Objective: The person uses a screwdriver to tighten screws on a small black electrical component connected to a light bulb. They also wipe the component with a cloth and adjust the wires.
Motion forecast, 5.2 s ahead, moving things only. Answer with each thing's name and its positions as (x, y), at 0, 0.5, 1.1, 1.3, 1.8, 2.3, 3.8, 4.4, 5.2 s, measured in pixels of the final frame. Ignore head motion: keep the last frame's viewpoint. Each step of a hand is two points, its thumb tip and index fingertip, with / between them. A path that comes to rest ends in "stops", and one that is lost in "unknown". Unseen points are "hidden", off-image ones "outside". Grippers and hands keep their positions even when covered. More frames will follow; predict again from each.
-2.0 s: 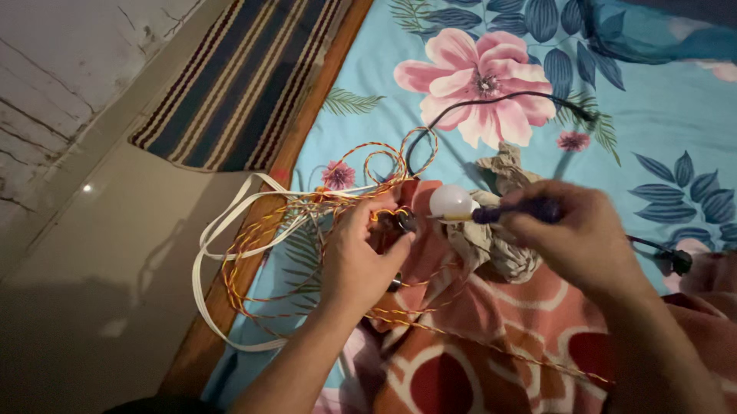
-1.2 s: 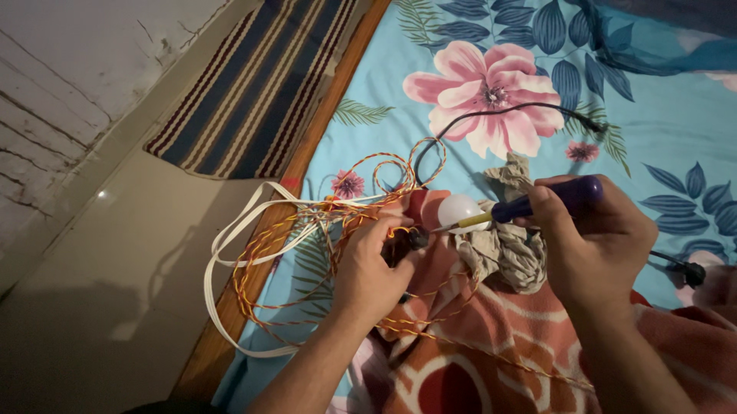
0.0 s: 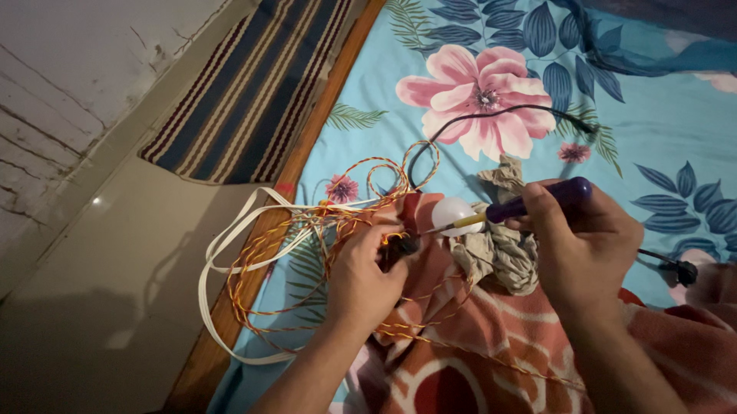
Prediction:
left hand: (403, 258)/(395, 230) (407, 255)/(397, 227) (410, 254)/(399, 224) (411, 251)/(397, 225) (408, 248)/(393, 220) (411, 247)/(400, 219) (420, 254)/(407, 230) (420, 256)/(408, 229) (417, 265)/(405, 226)
right hand: (536, 190)/(531, 191) (535, 199)/(525, 188) (540, 203)/(556, 160) (549, 205)/(559, 171) (519, 187)/(515, 178) (482, 209)/(482, 201) (482, 203)/(492, 200) (481, 203)/(494, 201) (474, 208)/(485, 207)

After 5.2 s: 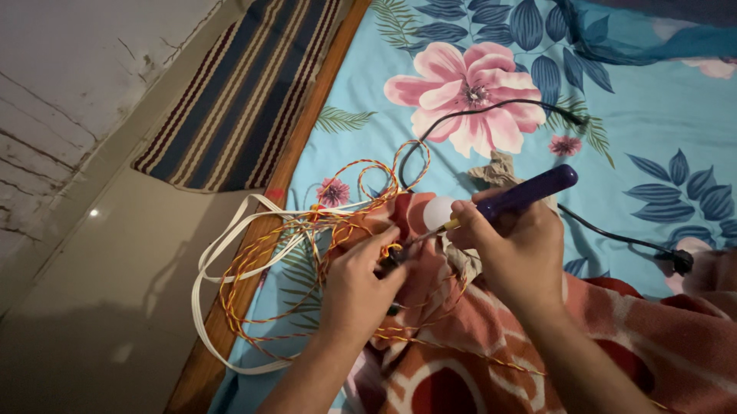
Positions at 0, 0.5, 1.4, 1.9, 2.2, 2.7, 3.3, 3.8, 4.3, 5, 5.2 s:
left hand: (407, 266)/(394, 227) (410, 262)/(397, 226) (405, 260)/(390, 228) (409, 265)/(394, 236) (413, 262)/(394, 234) (414, 268)/(402, 239) (415, 271)/(402, 239) (417, 265)/(400, 234) (412, 263)/(392, 230) stops
right hand: (461, 208)/(472, 205) (488, 194)/(464, 210) (511, 179)/(539, 189) (517, 178)/(546, 187) (517, 178)/(548, 180) (514, 185)/(545, 169) (516, 194)/(541, 177) (522, 194)/(552, 146) (488, 198)/(534, 162) (510, 178)/(523, 143) (515, 185)/(552, 125)

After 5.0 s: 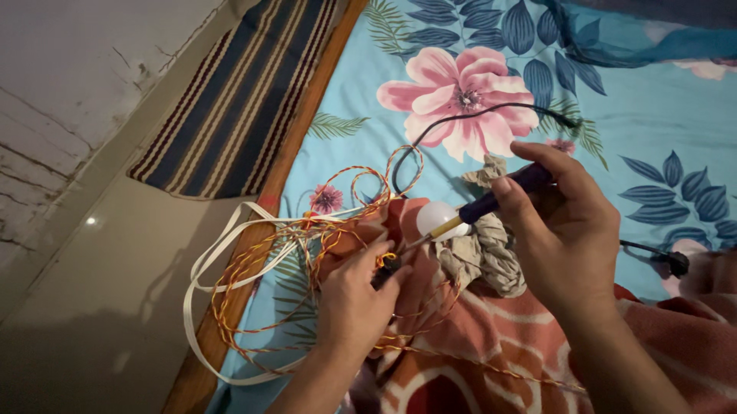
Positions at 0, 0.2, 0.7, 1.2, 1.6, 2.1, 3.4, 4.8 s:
purple-handled screwdriver: (476, 209) (475, 207) (474, 209) (472, 207) (469, 204) (474, 198) (475, 201) (461, 232)
small black bulb socket component: (387, 268) (389, 266) (389, 265) (389, 264) (387, 265) (386, 263) (377, 256) (384, 254)
left hand: (406, 271)/(386, 242) (406, 269)/(387, 241) (407, 269)/(387, 237) (407, 268)/(386, 235) (407, 266)/(387, 233) (408, 260)/(387, 233) (401, 253)/(381, 231) (401, 260)/(386, 227)
right hand: (501, 185)/(513, 150) (506, 193)/(541, 132) (502, 184)/(527, 149) (485, 192)/(529, 147) (474, 201)/(536, 142) (454, 210)/(542, 136) (478, 202)/(544, 152) (437, 238)/(442, 219)

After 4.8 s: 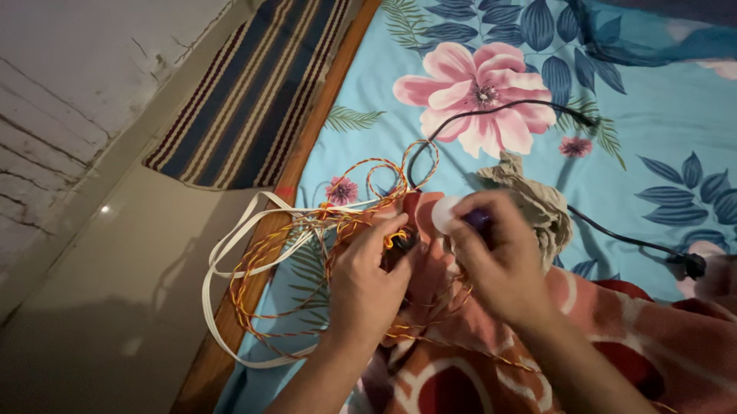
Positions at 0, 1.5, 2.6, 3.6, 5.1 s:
purple-handled screwdriver: (477, 222) (461, 244) (464, 241) (459, 251) (463, 246)
left hand: (417, 249)/(401, 216) (412, 256)/(403, 219) (417, 260)/(400, 232) (418, 265)/(406, 241) (414, 259)/(403, 229)
right hand: (453, 227)/(458, 209) (432, 245)/(426, 233) (429, 242)/(430, 248) (431, 251)/(430, 241) (433, 245)/(431, 232)

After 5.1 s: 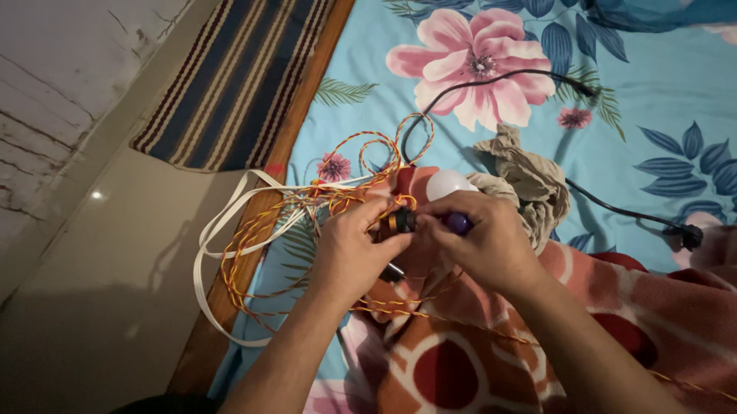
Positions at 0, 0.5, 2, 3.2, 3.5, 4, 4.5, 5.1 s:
purple-handled screwdriver: (458, 223) (461, 217) (448, 230) (455, 248) (457, 253) stops
small black bulb socket component: (397, 222) (399, 223) (392, 222) (423, 207) (446, 196) (453, 193) (436, 203) (428, 210)
left hand: (409, 238)/(397, 208) (409, 240)/(400, 208) (414, 236)/(391, 217) (399, 212)/(402, 201) (374, 193)/(393, 192) (341, 188)/(360, 189) (379, 213)/(372, 199) (403, 232)/(390, 184)
right hand: (428, 223)/(426, 210) (427, 226)/(425, 211) (430, 241)/(426, 229) (419, 220)/(419, 191) (437, 217)/(451, 183) (454, 213)/(454, 188) (433, 220)/(440, 192) (425, 227)/(425, 202)

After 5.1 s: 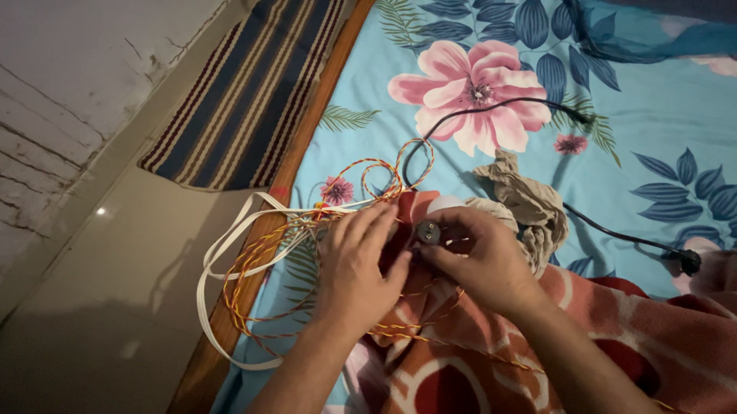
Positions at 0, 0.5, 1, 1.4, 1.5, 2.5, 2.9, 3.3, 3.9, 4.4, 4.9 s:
small black bulb socket component: (428, 232) (403, 228) (405, 229) (403, 229) (404, 229) (407, 230) (385, 242) (394, 237) (399, 236) (414, 234) (389, 220)
beige cloth: (524, 208) (524, 208) (515, 202) (510, 209) (513, 213) (601, 190) (503, 230) (496, 225) (500, 226) (482, 227) (476, 229)
left hand: (404, 253)/(392, 207) (406, 238)/(398, 212) (411, 249)/(399, 218) (408, 247)/(396, 216) (408, 247)/(396, 214) (411, 248)/(391, 205) (406, 245)/(394, 218) (403, 246)/(394, 223) (405, 248)/(392, 220) (418, 250)/(404, 223) (373, 219)/(386, 217)
right hand: (426, 249)/(426, 224) (451, 249)/(459, 208) (485, 242)/(487, 231) (494, 237)/(498, 203) (475, 265)/(508, 198) (676, 146)/(668, 150) (408, 244)/(417, 211) (421, 238)/(416, 211) (423, 231)/(426, 210) (442, 220)/(445, 202) (533, 186)/(529, 177)

